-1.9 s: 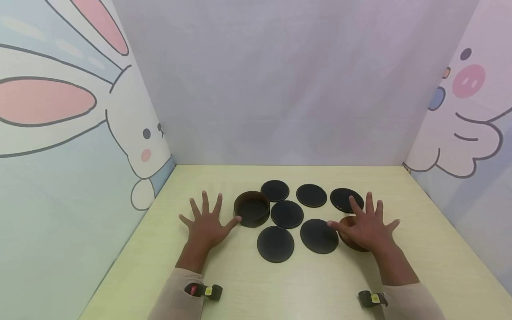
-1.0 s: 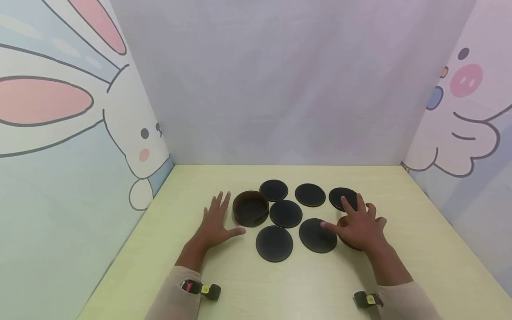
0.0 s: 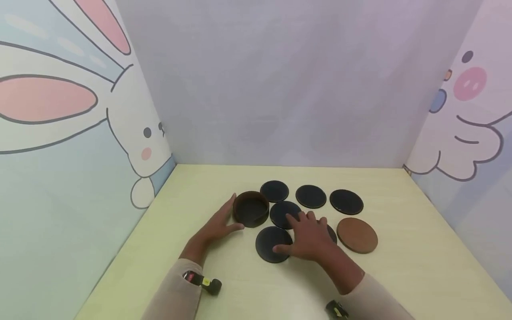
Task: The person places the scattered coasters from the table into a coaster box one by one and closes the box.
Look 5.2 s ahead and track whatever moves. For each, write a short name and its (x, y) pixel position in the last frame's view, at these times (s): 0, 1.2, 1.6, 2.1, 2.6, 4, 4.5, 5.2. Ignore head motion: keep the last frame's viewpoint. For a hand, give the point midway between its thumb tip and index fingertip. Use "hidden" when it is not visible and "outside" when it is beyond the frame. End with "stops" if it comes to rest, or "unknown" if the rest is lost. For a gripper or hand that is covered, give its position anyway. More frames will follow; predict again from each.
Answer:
black round coaster: (274, 244) (274, 244) (274, 244) (269, 245) (269, 245) (270, 244) (268, 243) (263, 228)
right hand: (282, 234) (267, 251) (267, 252) (268, 251) (266, 248) (265, 249) (265, 249) (261, 229)

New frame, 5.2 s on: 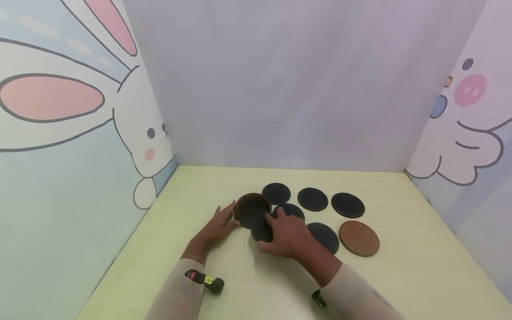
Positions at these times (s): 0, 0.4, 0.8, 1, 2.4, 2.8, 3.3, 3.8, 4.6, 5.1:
black round coaster: (266, 229) (258, 214) (254, 208) (253, 207) (251, 210) stops
black round coaster: (290, 212) (290, 212) (290, 212) (290, 212) (290, 212) (290, 212) (290, 212) (290, 212) (290, 212) (277, 219)
right hand: (263, 230) (256, 217) (251, 209) (249, 207) (248, 207) (257, 205) (272, 204) (278, 210) (280, 222) (281, 221)

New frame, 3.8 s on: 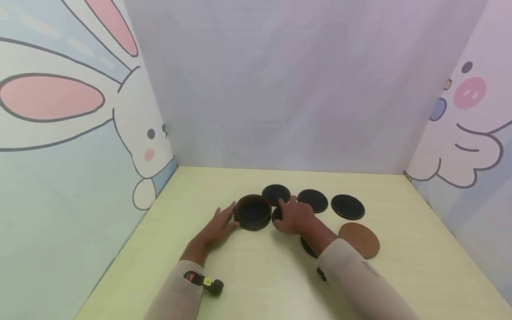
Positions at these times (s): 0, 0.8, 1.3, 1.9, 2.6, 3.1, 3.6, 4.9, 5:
black round coaster: (278, 215) (278, 215) (279, 219) (280, 219) (282, 216) (284, 206) (278, 198) (252, 208) (252, 208)
right hand: (278, 212) (279, 224) (280, 222) (280, 223) (282, 219) (281, 209) (275, 199) (248, 211) (247, 211)

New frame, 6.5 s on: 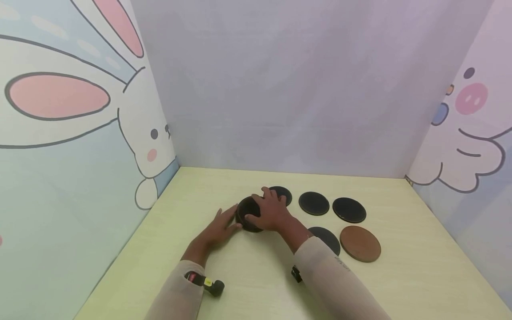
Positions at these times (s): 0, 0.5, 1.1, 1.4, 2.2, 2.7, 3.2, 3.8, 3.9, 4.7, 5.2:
black round coaster: (282, 194) (282, 194) (282, 194) (282, 194) (282, 194) (282, 194) (282, 194) (270, 196) (271, 196) (272, 193) (277, 188)
right hand: (249, 207) (258, 196) (270, 198) (273, 199) (275, 204) (273, 202) (272, 202) (272, 203) (273, 203) (273, 201) (277, 194)

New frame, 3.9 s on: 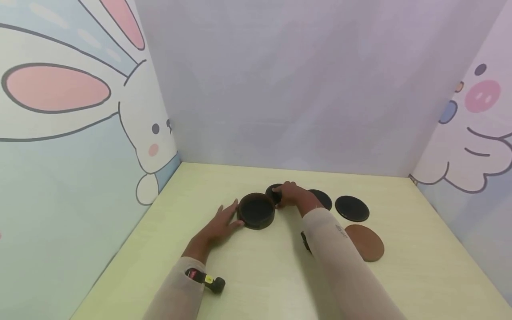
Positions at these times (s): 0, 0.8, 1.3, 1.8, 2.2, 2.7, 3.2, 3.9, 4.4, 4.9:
black round coaster: (275, 195) (276, 192) (280, 187) (282, 186) (283, 184) (274, 189) (261, 199) (254, 207) stops
right hand: (275, 201) (274, 199) (279, 191) (281, 191) (281, 188) (273, 193) (259, 205) (253, 212) (252, 211) (255, 205)

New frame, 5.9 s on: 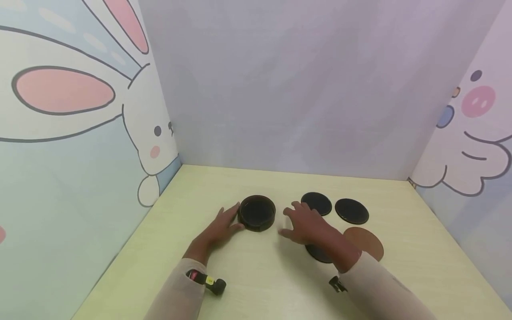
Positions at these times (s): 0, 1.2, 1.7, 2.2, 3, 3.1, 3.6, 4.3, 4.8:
black round coaster: (318, 252) (318, 252) (316, 244) (317, 245) (316, 241) (316, 240) (315, 236) (313, 232) (309, 226)
right hand: (283, 226) (312, 249) (314, 248) (321, 253) (316, 247) (315, 246) (313, 241) (311, 237) (307, 231)

